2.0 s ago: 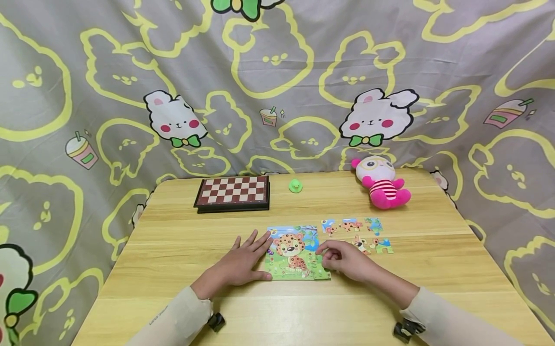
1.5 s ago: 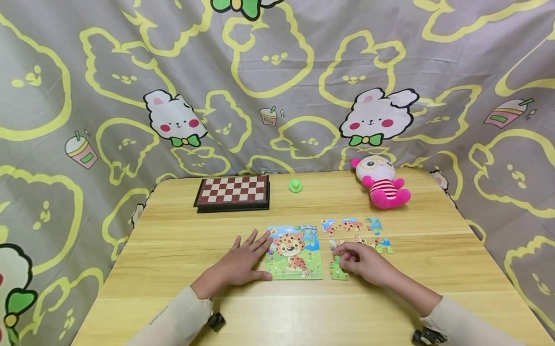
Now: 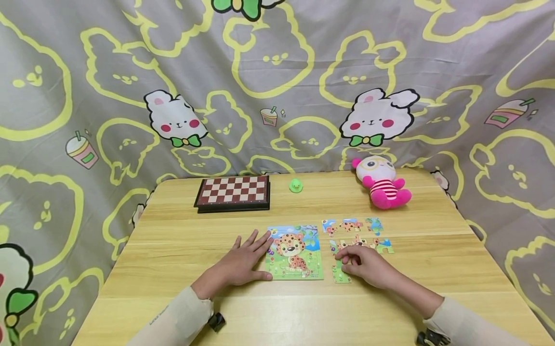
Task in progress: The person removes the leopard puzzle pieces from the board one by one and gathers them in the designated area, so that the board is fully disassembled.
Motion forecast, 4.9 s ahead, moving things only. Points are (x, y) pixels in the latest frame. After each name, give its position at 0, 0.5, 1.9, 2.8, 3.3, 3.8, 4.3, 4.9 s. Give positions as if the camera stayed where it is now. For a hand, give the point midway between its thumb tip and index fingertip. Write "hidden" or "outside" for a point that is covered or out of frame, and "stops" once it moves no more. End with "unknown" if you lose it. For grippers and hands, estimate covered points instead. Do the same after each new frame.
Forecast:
right hand: (340, 265) (339, 264) (308, 260) (294, 265) (295, 268) (293, 267) (291, 264) (293, 261)

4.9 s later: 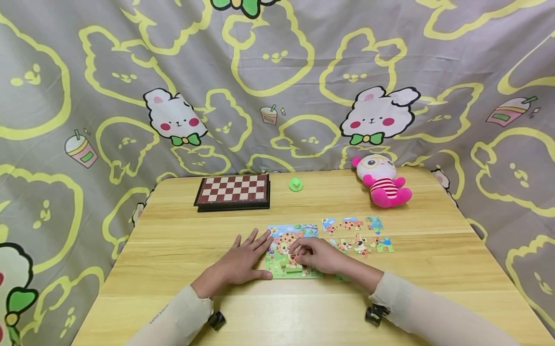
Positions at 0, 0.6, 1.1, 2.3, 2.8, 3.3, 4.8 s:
leopard body puzzle piece: (294, 263) (296, 262) (306, 262) (351, 263) (367, 266) (372, 270) (370, 271)
right hand: (293, 260) (295, 257) (304, 257) (353, 257) (368, 260) stops

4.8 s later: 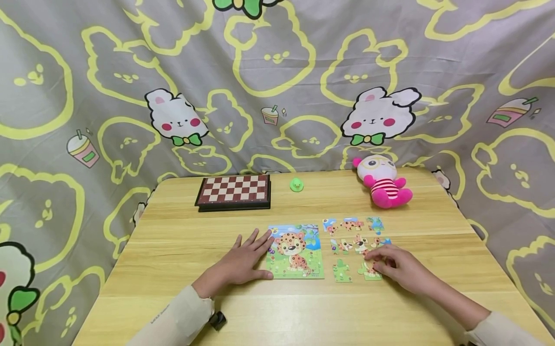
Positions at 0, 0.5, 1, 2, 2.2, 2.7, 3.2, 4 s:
right hand: (371, 264) (364, 260) (347, 259) (312, 260) stops

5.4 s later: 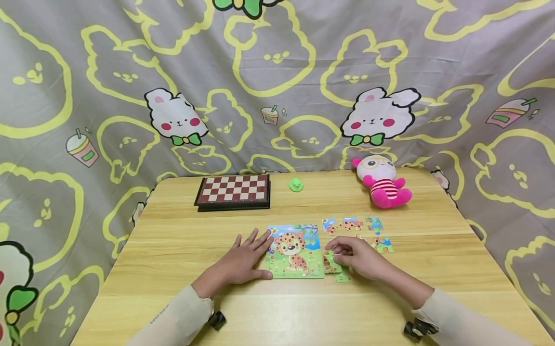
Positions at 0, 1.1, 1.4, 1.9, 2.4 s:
leopard tail corner puzzle piece: (332, 264) (383, 266) (393, 268) stops
right hand: (331, 256) (381, 256) (391, 257) (394, 262) (393, 262)

